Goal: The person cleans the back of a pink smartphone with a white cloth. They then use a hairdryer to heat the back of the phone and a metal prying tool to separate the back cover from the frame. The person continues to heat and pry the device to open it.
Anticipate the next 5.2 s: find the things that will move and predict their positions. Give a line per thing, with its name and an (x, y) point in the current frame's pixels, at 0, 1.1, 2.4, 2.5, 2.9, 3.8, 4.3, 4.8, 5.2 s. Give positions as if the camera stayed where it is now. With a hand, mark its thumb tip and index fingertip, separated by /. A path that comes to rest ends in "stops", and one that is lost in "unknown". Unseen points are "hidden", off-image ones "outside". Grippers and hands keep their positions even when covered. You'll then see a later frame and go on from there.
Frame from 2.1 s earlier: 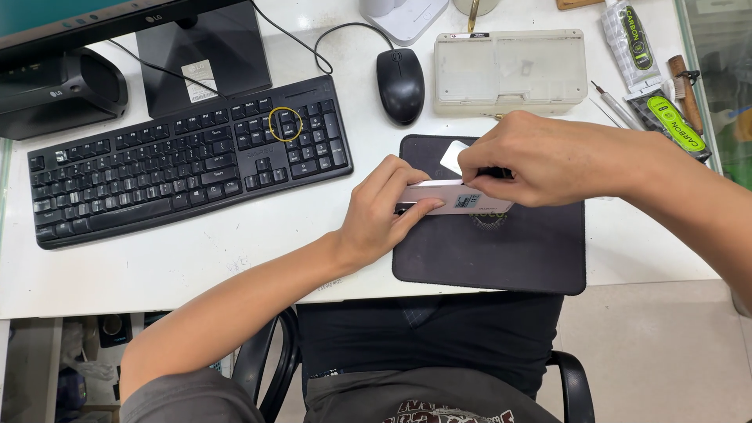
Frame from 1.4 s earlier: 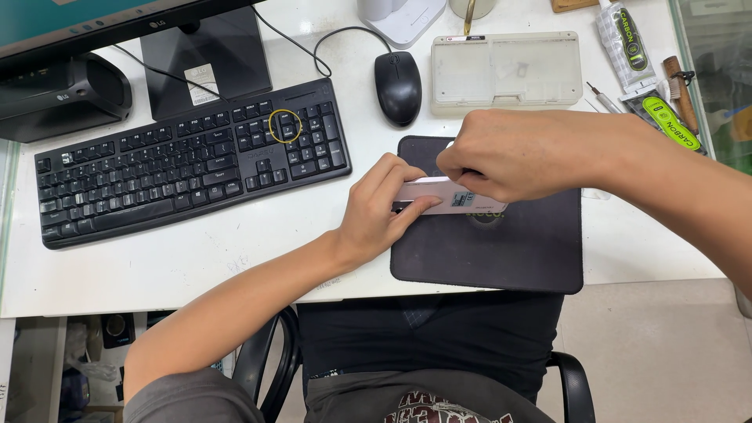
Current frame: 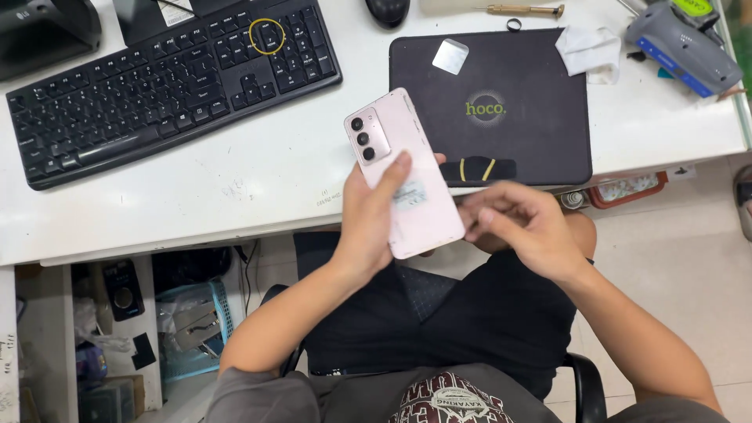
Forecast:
pink smartphone: (404, 174) (419, 167) (412, 247) (416, 254) (435, 264) (432, 253) stops
white and purple hair dryer: hidden hidden (549, 263) (593, 261) (653, 262) (639, 223) (651, 221) (638, 226) (626, 227)
thin black pry strip with yellow stripes: (477, 169) (490, 183) (466, 264) (471, 275) (489, 289) (494, 280) (496, 281) (491, 279) (488, 274)
left hand: (404, 156)/(417, 142) (427, 158)/(433, 147) (422, 246)/(415, 216) (427, 256)/(420, 225) (452, 274)/(439, 234) (452, 267)/(439, 228) (455, 268)/(440, 226) (450, 263)/(434, 222) (440, 253)/(432, 217)
right hand: (478, 219)/(464, 210) (439, 213)/(442, 203) (589, 322)/(614, 282) (621, 335)/(653, 298) (656, 298)/(698, 269) (644, 280)/(702, 268) (645, 277)/(692, 265) (641, 283)/(693, 270) (639, 283)/(701, 269)

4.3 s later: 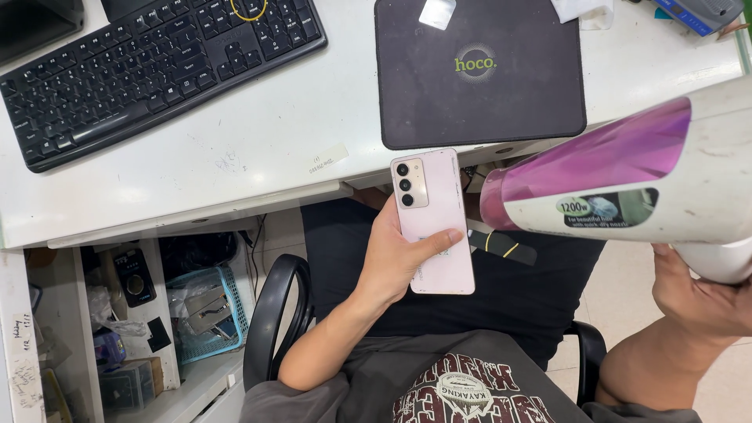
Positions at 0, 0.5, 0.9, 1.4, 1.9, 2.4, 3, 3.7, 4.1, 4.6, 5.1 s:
pink smartphone: (432, 222) (428, 220) (429, 218) (436, 231) (441, 232) (434, 218) (433, 190) (436, 199) (441, 209) (456, 229) (450, 225)
white and purple hair dryer: (664, 176) (650, 184) (637, 185) (646, 163) (646, 160) (618, 182) (625, 206) (629, 178) (642, 151) (608, 137) (647, 125)
thin black pry strip with yellow stripes: (501, 246) (495, 244) (491, 239) (504, 254) (508, 256) (497, 239) hidden hidden (508, 231) (517, 253) (514, 249)
left hand: (456, 235)/(440, 194) (451, 230)/(433, 190) (440, 220)/(431, 185) (441, 231)/(438, 200) (445, 232)/(442, 200) (442, 223)/(432, 186) (431, 194)/(422, 151) (436, 205)/(427, 159) (438, 212)/(434, 174) (454, 229)/(453, 198) (454, 228)/(446, 192)
right hand: (659, 236)/(709, 219) (655, 243)/(711, 225) (653, 243)/(719, 222) (654, 233)/(720, 211) (652, 228)/(738, 205) (645, 242)/(729, 219) (651, 252)/(720, 234) (652, 239)/(729, 225) (655, 224)/(747, 205) (637, 210)/(726, 192) (662, 210)/outside

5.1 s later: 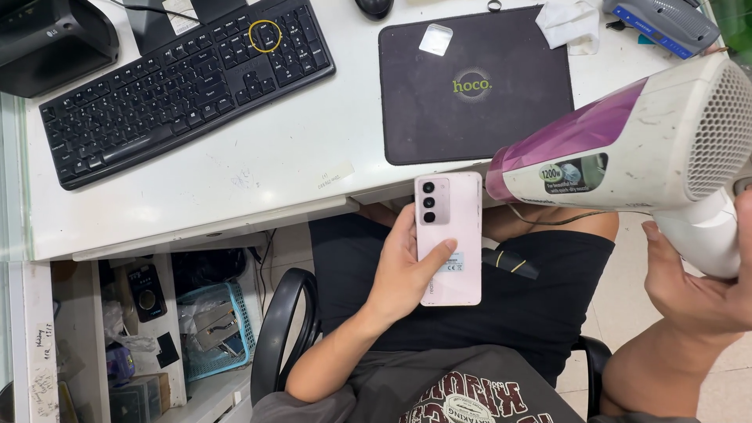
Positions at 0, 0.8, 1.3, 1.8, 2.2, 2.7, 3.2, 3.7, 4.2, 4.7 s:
pink smartphone: (449, 239) (421, 196) (418, 187) (447, 208) (455, 244) (450, 239) (430, 193) (423, 179) (431, 193) (445, 213)
white and purple hair dryer: (635, 146) (607, 198) (599, 215) (561, 220) (603, 160) (617, 151) (613, 207) (605, 234) (640, 206) (627, 186)
thin black pry strip with yellow stripes: (510, 262) (495, 215) (486, 186) (500, 228) (511, 260) (508, 253) (500, 218) (491, 183) (480, 199) (509, 231)
left hand: (453, 242)/(445, 207) (440, 211)/(413, 165) (420, 194)/(405, 154) (410, 199)/(435, 172) (446, 246)/(448, 217) (440, 240)/(443, 210) (414, 192)/(416, 162) (405, 176)/(409, 148) (417, 190)/(420, 160) (433, 208)/(438, 178)
right hand: (656, 226)/(740, 203) (647, 258)/(723, 240) (652, 270)/(722, 252) (625, 258)/(685, 241) (634, 234)/(711, 214) (650, 229)/(731, 205) (650, 256)/(716, 245) (669, 267)/(704, 268) (652, 250)/(714, 237) (649, 243)/(731, 222)

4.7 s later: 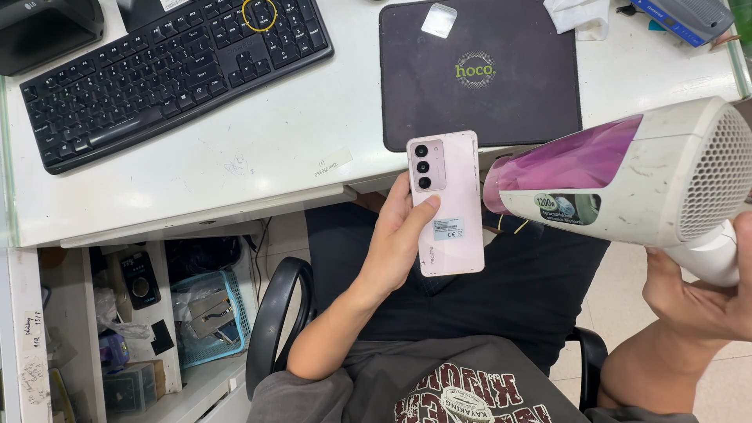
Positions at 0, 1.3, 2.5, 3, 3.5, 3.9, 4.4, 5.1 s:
pink smartphone: (445, 204) (432, 199) (430, 199) (432, 197) (436, 213) (448, 227) (449, 230) (436, 199)
white and purple hair dryer: (632, 179) (607, 226) (614, 193) (611, 201) (625, 191) (631, 154) (627, 141) (642, 175)
thin black pry strip with yellow stripes: (511, 224) (479, 213) hidden (478, 207) (502, 238) (508, 249) (509, 250) (494, 215)
left hand: (434, 199)/(439, 169) (428, 199)/(423, 161) (434, 204)/(424, 163) (425, 200)/(419, 161) (444, 222)/(430, 177) (454, 234)/(445, 194) (453, 234)/(447, 200) (434, 205)/(422, 161)
right hand: (652, 237)/(737, 217) (660, 249)/(719, 235) (646, 246)/(728, 226) (658, 254)/(729, 232) (653, 243)/(723, 228) (649, 226)/(739, 205) (643, 219)/(730, 198) (650, 234)/(731, 216)

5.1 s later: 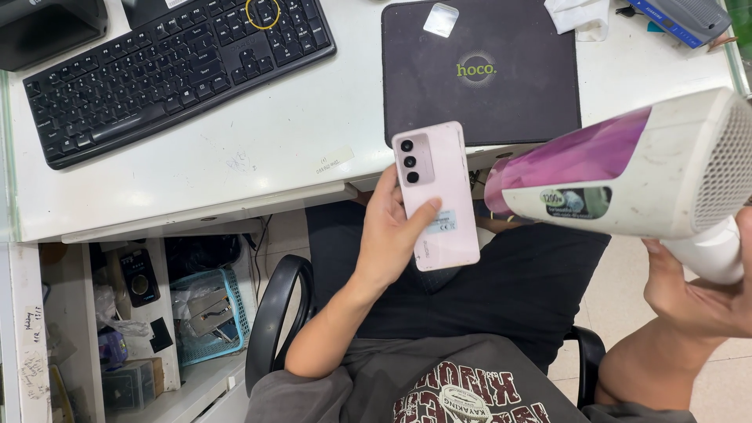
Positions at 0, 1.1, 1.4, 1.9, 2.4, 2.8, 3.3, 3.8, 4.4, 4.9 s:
pink smartphone: (436, 196) (424, 186) (428, 192) (435, 191) (426, 187) (430, 191) (425, 196) (439, 232) (447, 252) (447, 260)
white and purple hair dryer: (640, 173) (594, 224) (630, 191) (635, 196) (622, 213) (630, 198) (630, 206) (660, 174) (635, 174) (641, 163)
thin black pry strip with yellow stripes: (493, 213) (491, 187) (491, 188) (491, 190) (490, 191) (494, 209) (499, 231) (503, 252) (502, 281) (504, 287)
left hand: (435, 202)/(423, 159) (419, 184)/(409, 148) (435, 199)/(420, 155) (444, 203)/(424, 156) (432, 194)/(417, 153) (423, 191)/(413, 152) (420, 197)/(412, 155) (432, 228)/(425, 194) (444, 252)/(438, 213) (443, 258)/(434, 216)
right hand: (649, 232)/(729, 213) (656, 252)/(718, 242) (648, 235)/(724, 215) (648, 225)/(662, 193) (666, 248)/(664, 213) (653, 240)/(697, 218) (644, 241)/(728, 230) (660, 230)/(721, 220) (643, 225)/(724, 209) (648, 221)/(725, 205)

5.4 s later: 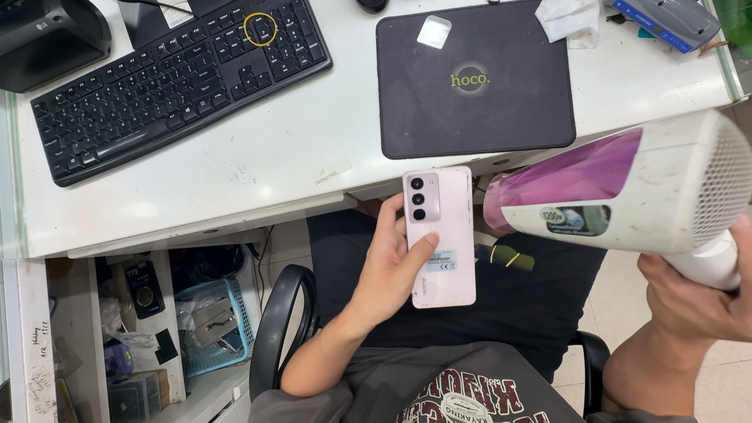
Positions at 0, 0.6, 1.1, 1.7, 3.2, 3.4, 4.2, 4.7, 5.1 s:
pink smartphone: (439, 237) (430, 201) (424, 189) (425, 191) (445, 238) (444, 238) (433, 213) (431, 206) (422, 190)
white and purple hair dryer: (635, 188) (604, 213) (598, 238) (586, 259) (619, 160) (628, 155) (605, 194) (600, 196) (587, 210)
thin black pry strip with yellow stripes: (503, 255) (497, 220) (492, 192) (495, 191) (503, 263) (500, 262) hidden hidden (487, 188)
left hand: (433, 237)/(420, 196) (421, 202)/(405, 162) (417, 190)/(398, 155) (415, 189)/(400, 156) (444, 239)/(433, 198) (441, 239)/(431, 200) (431, 216)/(416, 176) (424, 207)/(410, 169) (413, 192)/(396, 157)
right hand: (642, 237)/(720, 218) (630, 244)/(714, 229) (643, 262)/(718, 246) (641, 269)/(712, 256) (640, 213)/(718, 199) (645, 218)/(720, 198) (628, 229)/(710, 213) (622, 228)/(706, 212) (616, 242)/(704, 221)

